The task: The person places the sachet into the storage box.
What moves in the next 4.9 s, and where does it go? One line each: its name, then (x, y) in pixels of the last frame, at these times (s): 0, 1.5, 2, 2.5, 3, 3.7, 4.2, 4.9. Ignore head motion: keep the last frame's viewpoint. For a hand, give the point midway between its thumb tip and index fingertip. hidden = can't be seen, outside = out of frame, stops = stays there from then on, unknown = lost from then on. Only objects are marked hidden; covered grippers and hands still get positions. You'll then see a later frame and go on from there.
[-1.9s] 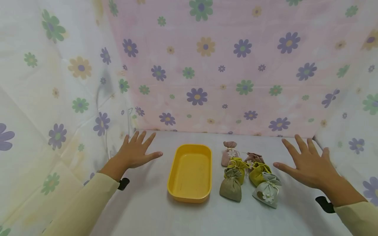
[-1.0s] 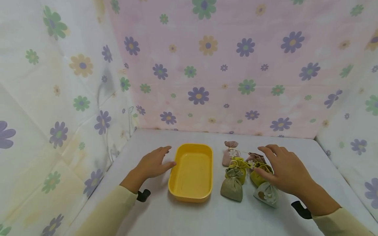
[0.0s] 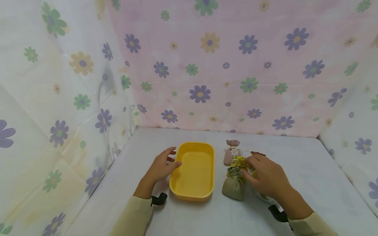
olive green sachet: (234, 186) (232, 187) (230, 184) (228, 182) (225, 175) (220, 167) (212, 163) (205, 158)
right hand: (239, 169) (231, 174) (230, 175) (227, 173) (225, 166) (218, 157) (208, 154) (199, 147)

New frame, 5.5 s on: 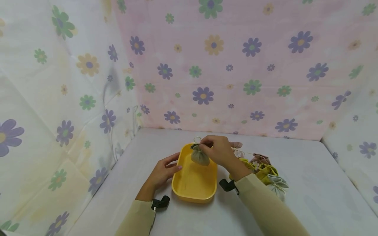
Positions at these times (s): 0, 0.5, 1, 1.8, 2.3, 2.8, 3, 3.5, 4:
right hand: (195, 146) (191, 145) (189, 146) (192, 145) (198, 144) (208, 150) (214, 154) (236, 159) (254, 166)

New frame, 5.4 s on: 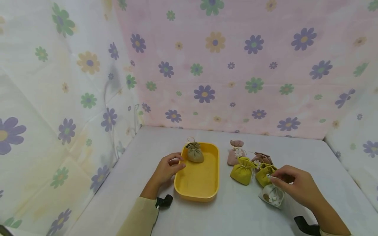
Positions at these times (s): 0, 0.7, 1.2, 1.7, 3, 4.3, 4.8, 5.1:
pale blue sachet with white flower: (273, 193) (269, 190) (265, 189) (261, 184) (243, 172) (224, 158) (217, 155) (215, 153)
left hand: (181, 161) (181, 153) stops
right hand: (267, 178) (264, 177) (261, 177) (258, 173) (240, 158) (220, 144) (213, 140) (211, 139)

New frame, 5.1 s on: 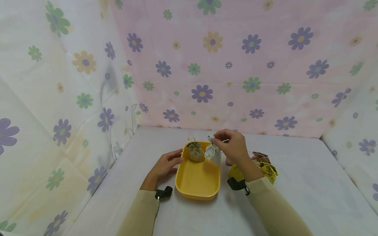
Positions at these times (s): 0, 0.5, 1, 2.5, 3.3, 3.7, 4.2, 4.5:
right hand: (209, 138) (208, 137) (207, 139) (214, 143) (233, 151) (239, 154) (238, 160) (239, 161)

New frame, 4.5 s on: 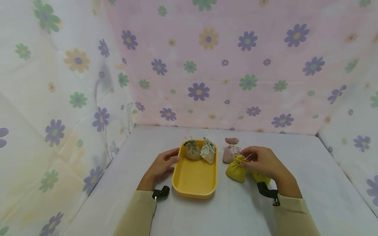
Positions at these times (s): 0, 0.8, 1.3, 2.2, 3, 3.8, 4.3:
yellow sachet: (237, 170) (236, 170) (237, 170) (234, 166) (229, 161) (219, 159) (210, 159)
right hand: (236, 159) (237, 159) (237, 160) (233, 154) (228, 150) (216, 145) (206, 146)

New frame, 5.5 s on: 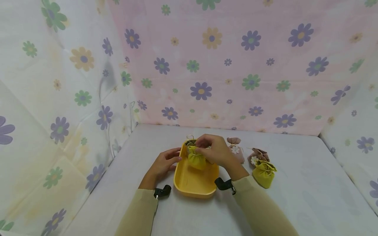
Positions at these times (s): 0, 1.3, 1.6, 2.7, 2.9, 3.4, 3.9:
right hand: (192, 147) (186, 151) (187, 150) (203, 152) (207, 153) (219, 156) (232, 159)

